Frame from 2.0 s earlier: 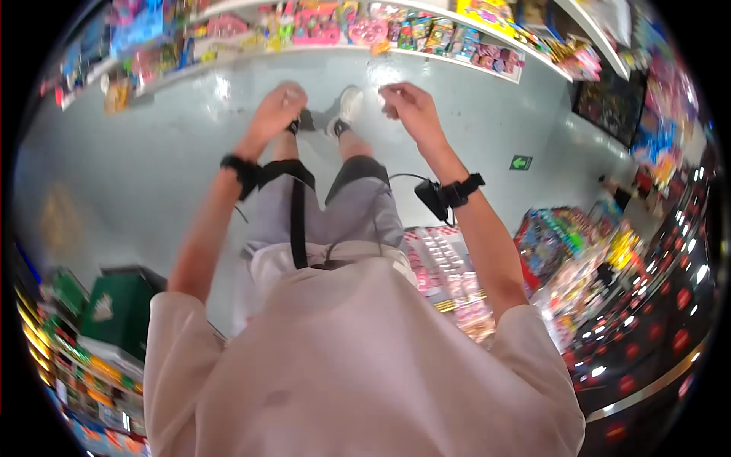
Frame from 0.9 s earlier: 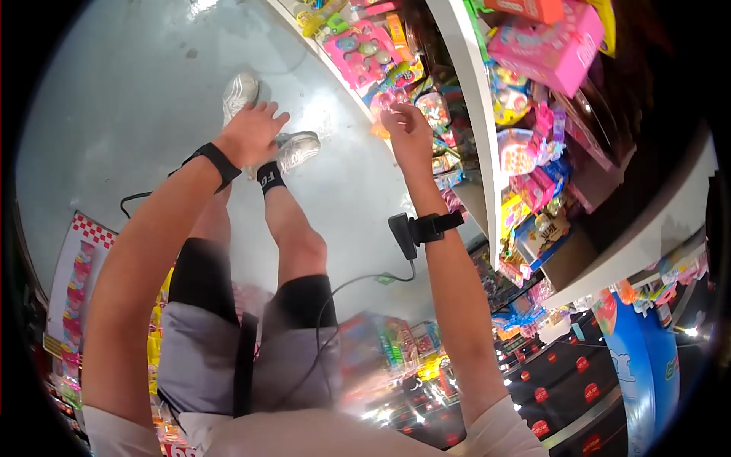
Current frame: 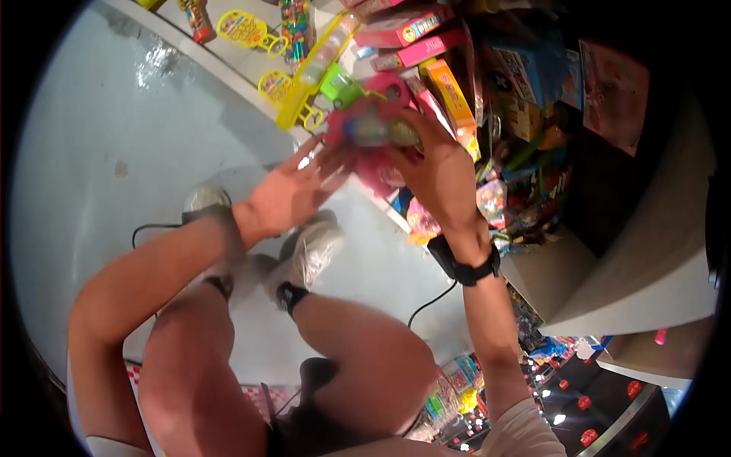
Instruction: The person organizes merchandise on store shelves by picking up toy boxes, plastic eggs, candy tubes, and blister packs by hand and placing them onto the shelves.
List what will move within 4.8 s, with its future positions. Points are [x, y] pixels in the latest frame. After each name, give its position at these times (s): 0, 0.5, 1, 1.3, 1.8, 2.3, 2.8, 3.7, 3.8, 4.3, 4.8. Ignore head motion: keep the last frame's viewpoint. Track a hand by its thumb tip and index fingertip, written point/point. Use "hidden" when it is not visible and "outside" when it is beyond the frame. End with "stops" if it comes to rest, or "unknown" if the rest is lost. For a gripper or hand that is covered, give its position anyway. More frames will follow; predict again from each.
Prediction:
green egg-shaped candy toy: [400, 134] [417, 146] [394, 157] [393, 159] [395, 168] [393, 167] [382, 163] stops
red egg-shaped candy toy: hidden hidden hidden hidden hidden hidden hidden [448, 200] [445, 215] [448, 185] [444, 194]
left hand: [320, 193]/[353, 161] [319, 174]/[349, 156] [321, 186]/[349, 154] [320, 172]/[343, 137] [334, 179]/[349, 142] [332, 173]/[347, 141] [334, 176]/[344, 146] [340, 229]/[383, 207] [339, 228]/[384, 207] [351, 246]/[392, 226] [349, 240]/[387, 217]
right hand: [396, 148]/[402, 116] [406, 157]/[414, 128] [388, 170]/[401, 144] [381, 171]/[400, 144] [388, 181]/[401, 152] [386, 178]/[403, 154] [375, 176]/[389, 146] [437, 204]/[458, 192] [436, 222]/[453, 213] [432, 191]/[461, 177] [430, 198]/[450, 188]

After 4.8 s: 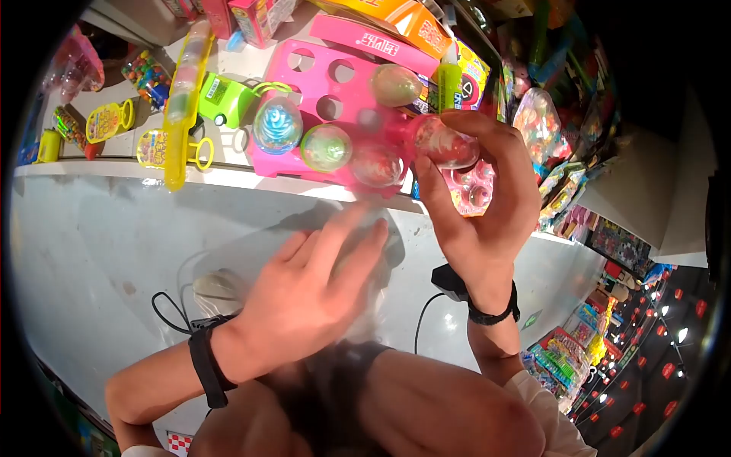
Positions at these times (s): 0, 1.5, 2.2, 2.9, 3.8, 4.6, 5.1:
red egg-shaped candy toy: [443, 142] [415, 173] stops
green egg-shaped candy toy: [395, 86] [392, 85] [356, 101] [336, 70] [293, 85] stops
left hand: [350, 282]/[381, 226] [328, 269]/[357, 206] [329, 275]/[353, 212] [321, 272]/[340, 213] [314, 274]/[335, 215] [324, 270]/[339, 217] [330, 291]/[352, 232]
right hand: [428, 162]/[447, 124] [400, 111]/[406, 70] [382, 124]/[366, 79] [363, 88]/[364, 35] [307, 98]/[283, 58] [380, 171]/[385, 147] [453, 174]/[475, 148]

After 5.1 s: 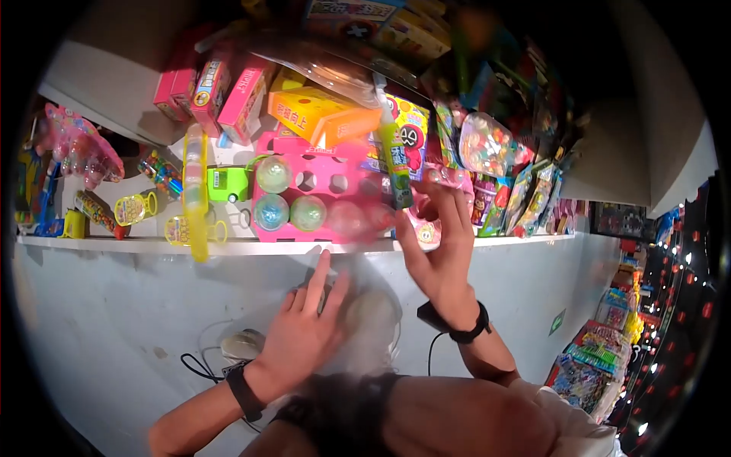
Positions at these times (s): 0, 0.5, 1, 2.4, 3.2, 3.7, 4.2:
orange and yellow box: [322, 118] [322, 118] [322, 118] [322, 118] [301, 104] [333, 93] [330, 229]
green candy tube: [395, 160] [401, 159] [408, 151] hidden hidden hidden [403, 149]
right hand: [406, 211]/[417, 187] [398, 205]/[417, 171] [411, 192]/[432, 169] [361, 140]/[361, 115] [330, 143]/[322, 122] [363, 123]/[365, 85] [357, 342]/[361, 276]

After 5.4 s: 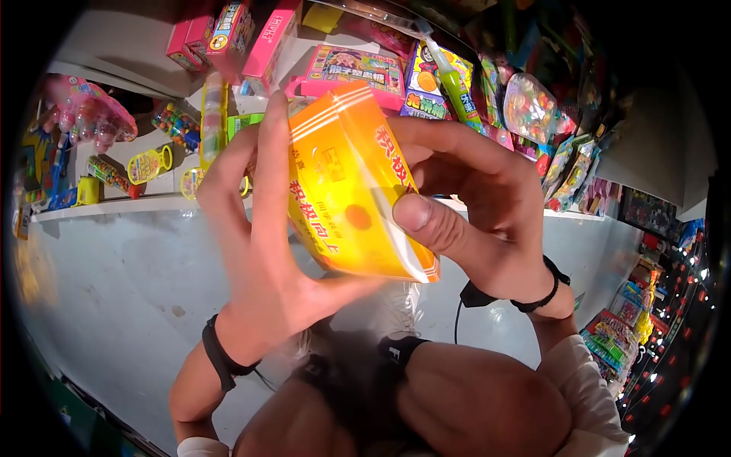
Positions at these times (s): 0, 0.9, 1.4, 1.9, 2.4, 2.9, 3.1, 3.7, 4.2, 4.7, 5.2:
orange and yellow box: [356, 189] [407, 220] [302, 55] [225, 60] [238, 56] [219, 130] [210, 121] [364, 20] [348, 37] [355, 28] [358, 30]
pink cartoon candy box: [354, 74] [354, 74] [364, 70] [372, 66] [437, 27] [326, 105] [329, 123] [355, 55] [342, 62] [348, 55] [349, 54]
round cartoon blister pack: [358, 0] [358, 0] [358, 0] [358, 0] [358, 0] [358, 0] [358, 0] [358, 0] [358, 0] [358, 0] outside
left hand: [378, 253]/[276, 104] [376, 290]/[382, 200] [261, 61]/[228, 7] [155, 83]/[168, 61] [184, 70]/[180, 60] [197, 100]/[217, 79] [286, 125]/[227, 45] [300, 59]/[298, 7] [285, 63]/[292, 21] [305, 65]/[315, 11] [301, 62]/[313, 12]
right hand: [388, 233]/[374, 130] [481, 219]/[478, 95] [475, 37]/outside [410, 104]/[389, 61] [521, 89]/[508, 51] [424, 162]/[423, 149] [425, 203]/[496, 96] [398, 76]/[420, 10] [384, 84]/[393, 31] [405, 38]/outside [398, 0]/outside

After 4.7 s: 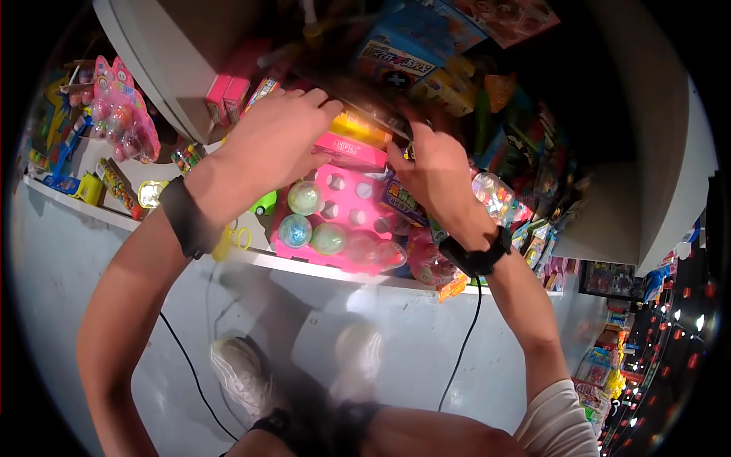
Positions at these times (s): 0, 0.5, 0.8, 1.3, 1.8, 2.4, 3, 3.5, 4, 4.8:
round cartoon blister pack: [371, 105] [365, 84] [384, 42] [320, 165] [342, 201] [366, 154] [439, 189] [415, 176] [492, 207] [551, 179]
teal pack of colorful candy balls: hidden hidden hidden [442, 204] [432, 220] [391, 224] [415, 263] [405, 253] [470, 260] [529, 203]
left hand: [318, 152]/[335, 108] [313, 147]/[331, 106] [318, 153]/[333, 100] [302, 155]/[318, 126] [301, 211]/[311, 183] [313, 250]/[293, 198] [346, 250]/[339, 208] [332, 243]/[322, 203] [419, 249]/[410, 215] [515, 150]/[507, 144]
right hand: [396, 142]/[403, 108] [396, 106]/[409, 78] [436, 82]/[455, 57] [424, 229]/[447, 205] [443, 265]/[441, 233] [375, 323]/[381, 262] [476, 283]/[457, 253] [451, 268]/[429, 243] [511, 273]/[492, 250] [551, 237]/[539, 210]

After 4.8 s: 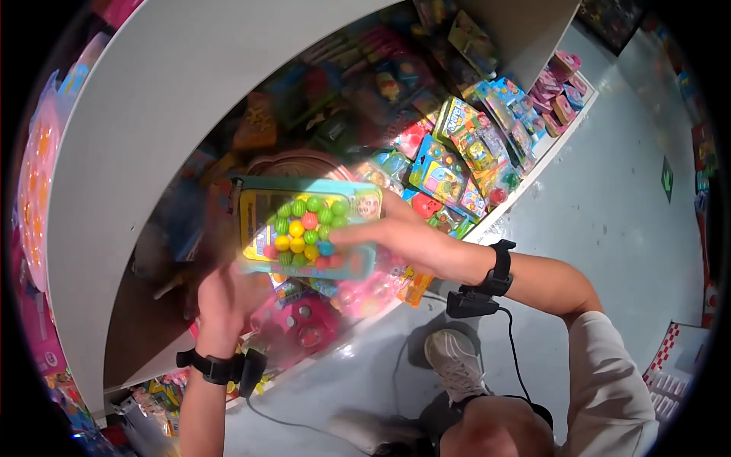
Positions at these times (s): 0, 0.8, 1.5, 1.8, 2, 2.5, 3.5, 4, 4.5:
round cartoon blister pack: [291, 171] [321, 168] [262, 142] [289, 182] [238, 181] [185, 246] hidden hidden hidden
teal pack of colorful candy balls: [299, 226] [317, 222] [310, 183] [260, 224] [212, 229] [166, 271] [349, 105] [321, 117] hidden
left hand: [228, 248]/[239, 228] [229, 211]/[240, 192] [233, 187]/[252, 171] [236, 225]/[239, 202] [198, 236]/[181, 207] [173, 289]/[146, 264] [261, 290]/[247, 266] [245, 308]/[227, 291] [239, 315]/[232, 306]
right hand: [333, 234]/[323, 205] [346, 253]/[339, 213] [337, 214]/[332, 187] [304, 240]/[304, 208] [243, 241]/[248, 201] [193, 291]/[168, 231] [369, 106]/[369, 83] [341, 128]/[327, 91] [227, 287]/[217, 278]

